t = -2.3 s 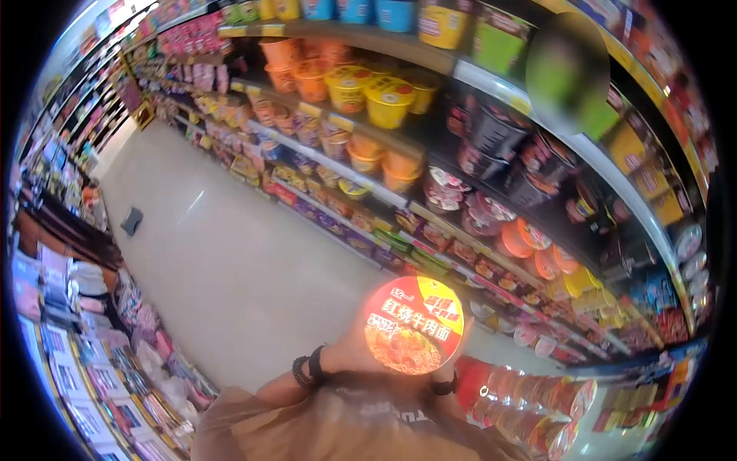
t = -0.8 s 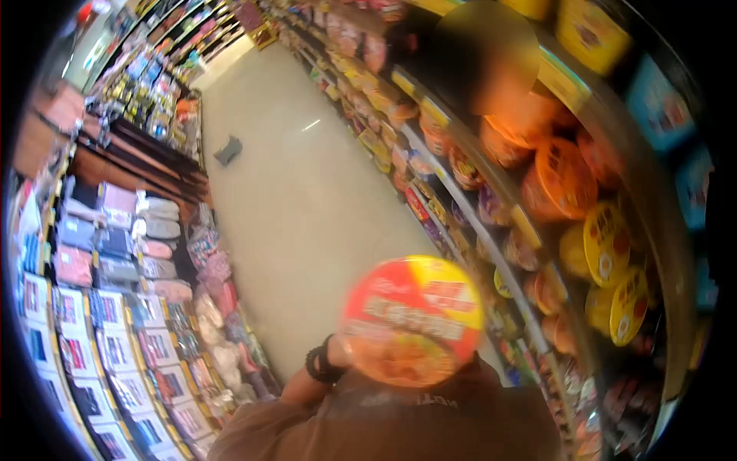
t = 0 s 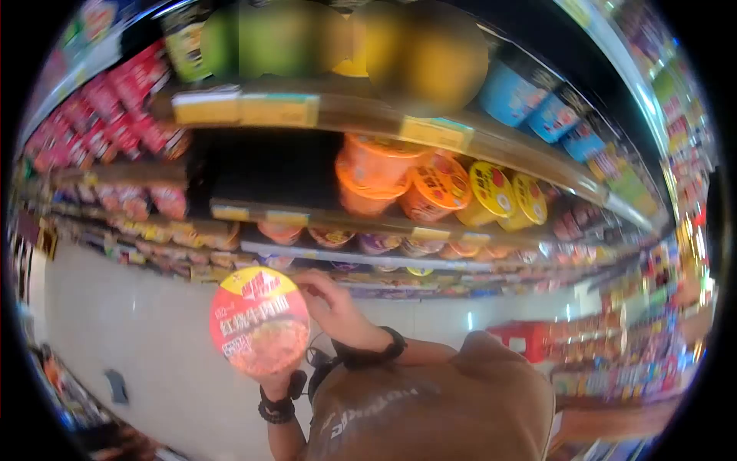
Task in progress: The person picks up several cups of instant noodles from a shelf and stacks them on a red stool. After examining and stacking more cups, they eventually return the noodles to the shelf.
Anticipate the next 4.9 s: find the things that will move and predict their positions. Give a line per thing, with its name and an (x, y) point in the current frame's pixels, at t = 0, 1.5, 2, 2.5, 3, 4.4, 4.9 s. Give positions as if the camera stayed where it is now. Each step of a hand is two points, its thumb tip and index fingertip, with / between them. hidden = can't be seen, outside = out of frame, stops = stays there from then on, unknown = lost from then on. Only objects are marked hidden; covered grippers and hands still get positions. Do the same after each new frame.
red instant noodle cup: (260, 323) (256, 193) (260, 138) stops
left hand: (298, 350)/(241, 325) (247, 195)/(251, 174) (277, 302)/(287, 274) (385, 411)/(405, 396) (446, 441)/(444, 431) (586, 372)/(592, 365) (614, 352)/(621, 340)
right hand: (301, 298)/(290, 280) (253, 197)/(258, 175) (280, 293)/(285, 284) (393, 404)/(399, 397) (457, 448)/(453, 445) (580, 394)/(583, 390) (616, 370)/(618, 368)

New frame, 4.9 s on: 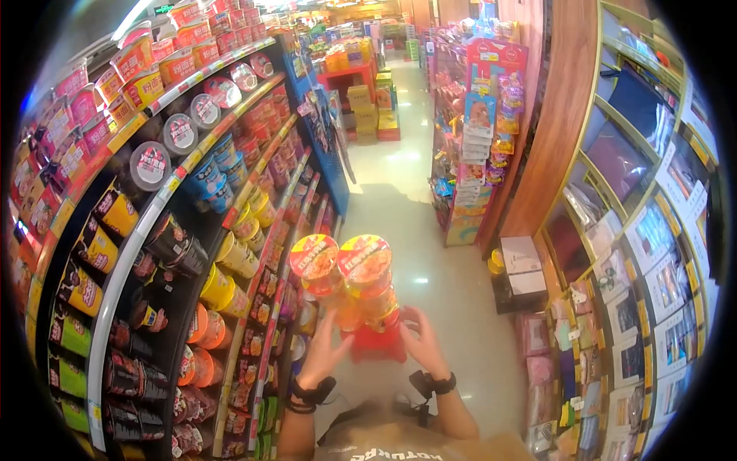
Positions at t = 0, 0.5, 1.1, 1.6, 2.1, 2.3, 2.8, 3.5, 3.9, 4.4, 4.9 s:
red instant noodle cup: (365, 265) (365, 264) (368, 260) (420, 297) (331, 418) outside outside hidden hidden hidden hidden
left hand: (351, 338)/(333, 311) (356, 313)/(331, 287) (369, 307)/(343, 276) (403, 342)/(388, 312) (339, 444)/(302, 414) outside unknown
right hand: (402, 327)/(406, 307) (381, 273)/(393, 252) (382, 264)/(386, 252) (440, 297)/(430, 288) (355, 419)/(329, 390) outside/(279, 448) outside unknown

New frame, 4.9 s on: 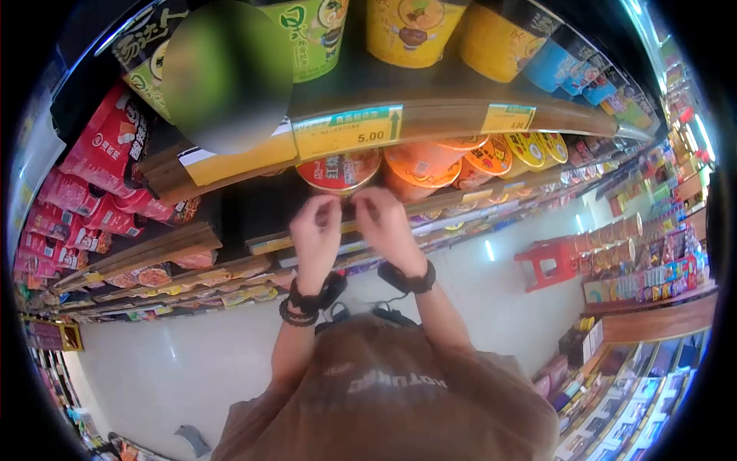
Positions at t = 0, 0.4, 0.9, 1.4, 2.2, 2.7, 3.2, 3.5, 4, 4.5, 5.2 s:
red instant noodle cup: (339, 171) (333, 160) (335, 153) (337, 146) stops
red instant noodle cup: (626, 227) (626, 227) (626, 227) (626, 227) (626, 227) (626, 227) (626, 227) (626, 227) (631, 227) (623, 221) (578, 227)
left hand: (336, 207)/(335, 201) (338, 190)/(334, 171) (356, 220)/(357, 204) (504, 292)/(506, 286) (588, 310)/(588, 307) (615, 297)/(616, 296) (633, 241)/(636, 238) (637, 228)/(641, 207) (640, 233)/(641, 215) (633, 227)/(632, 207) (601, 243)/(587, 230)
right hand: (363, 205)/(360, 196) (350, 179)/(347, 161) (355, 184)/(351, 160) (512, 287)/(509, 276) (577, 350)/(576, 346) (613, 315)/(612, 313) (625, 262)/(623, 258) (643, 242)/(644, 243) (642, 236)/(642, 238) (637, 232)/(638, 226) (594, 236)/(588, 213)

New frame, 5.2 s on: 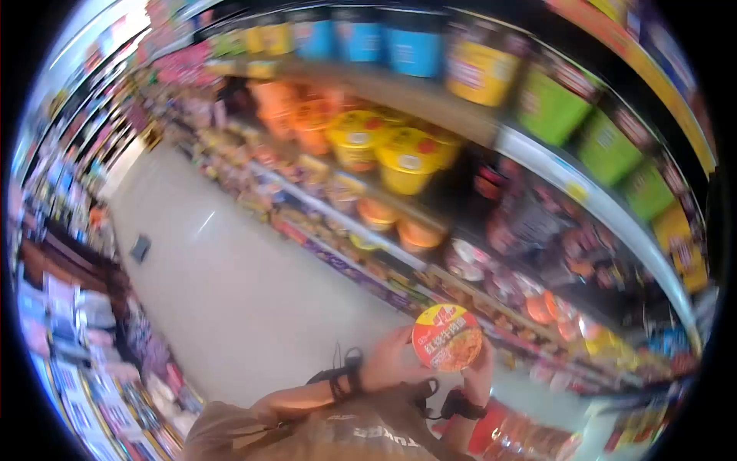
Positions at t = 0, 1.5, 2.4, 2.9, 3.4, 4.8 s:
red instant noodle cup: (447, 338) (214, 126) (236, 96) (238, 96) hidden hidden
left hand: (433, 370)/(424, 325) (214, 138)/(201, 125) (234, 113)/(226, 97) (245, 191)/(252, 172) (264, 351)/(287, 357) (476, 408)/(478, 403)
right hand: (454, 368)/(478, 334) (222, 145)/(233, 122) (234, 111)/(248, 98) (250, 199)/(255, 193) (306, 370)/(315, 368) (333, 459)/(330, 454)

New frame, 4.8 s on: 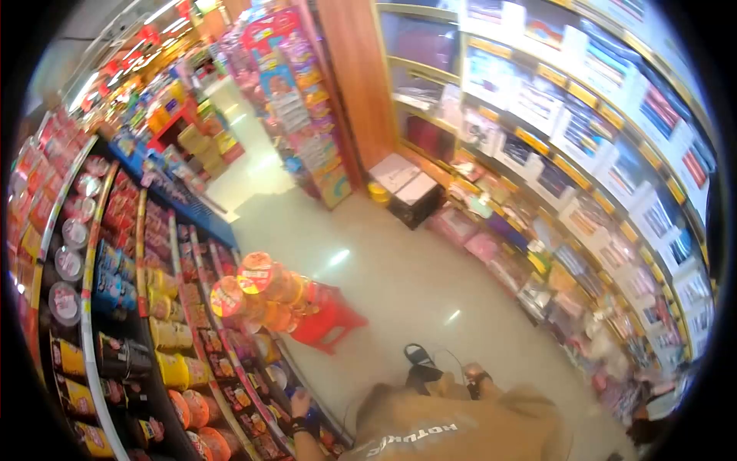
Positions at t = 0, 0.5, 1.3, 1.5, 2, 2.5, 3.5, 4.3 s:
left hand: (307, 392)/(305, 391) (330, 405)/(327, 405) (294, 394)/(289, 391) (266, 391)/(259, 386) (322, 434)/(319, 438) (433, 383)/(436, 393) (442, 228)/(435, 226) (432, 388)/(430, 390)
right hand: (462, 369)/(463, 372) (440, 339)/(446, 333) (414, 322)/(418, 322) (326, 334)/(327, 328) (285, 391)/(284, 393) (417, 398)/(419, 405) (534, 322)/(528, 324) (482, 275)/(481, 274)

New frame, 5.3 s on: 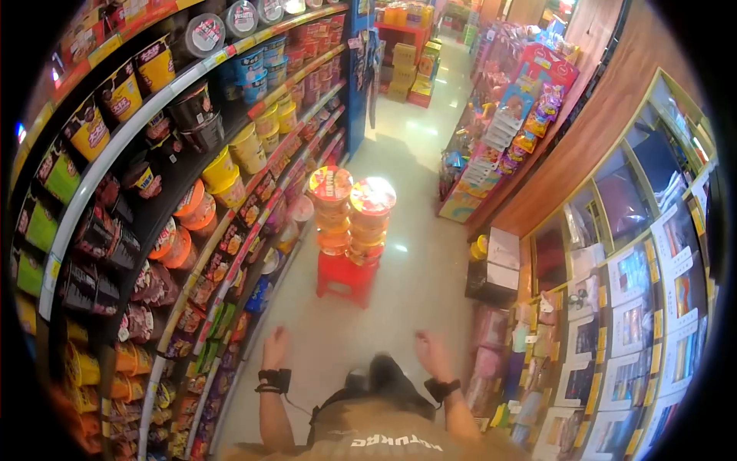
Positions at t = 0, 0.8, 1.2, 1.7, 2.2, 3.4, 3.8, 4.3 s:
red instant noodle cup: (330, 187) (330, 187) (330, 187) (330, 187) (288, 202) outside hidden hidden
left hand: (285, 333)/(283, 326) (292, 223)/(292, 205) (295, 190)/(295, 175) (322, 180)/(322, 168) (287, 216)/(257, 184) unknown
right hand: (417, 342)/(418, 334) (311, 229)/(324, 207) (315, 201)/(336, 187) (324, 188)/(350, 181) (301, 199)/(307, 179) outside unknown

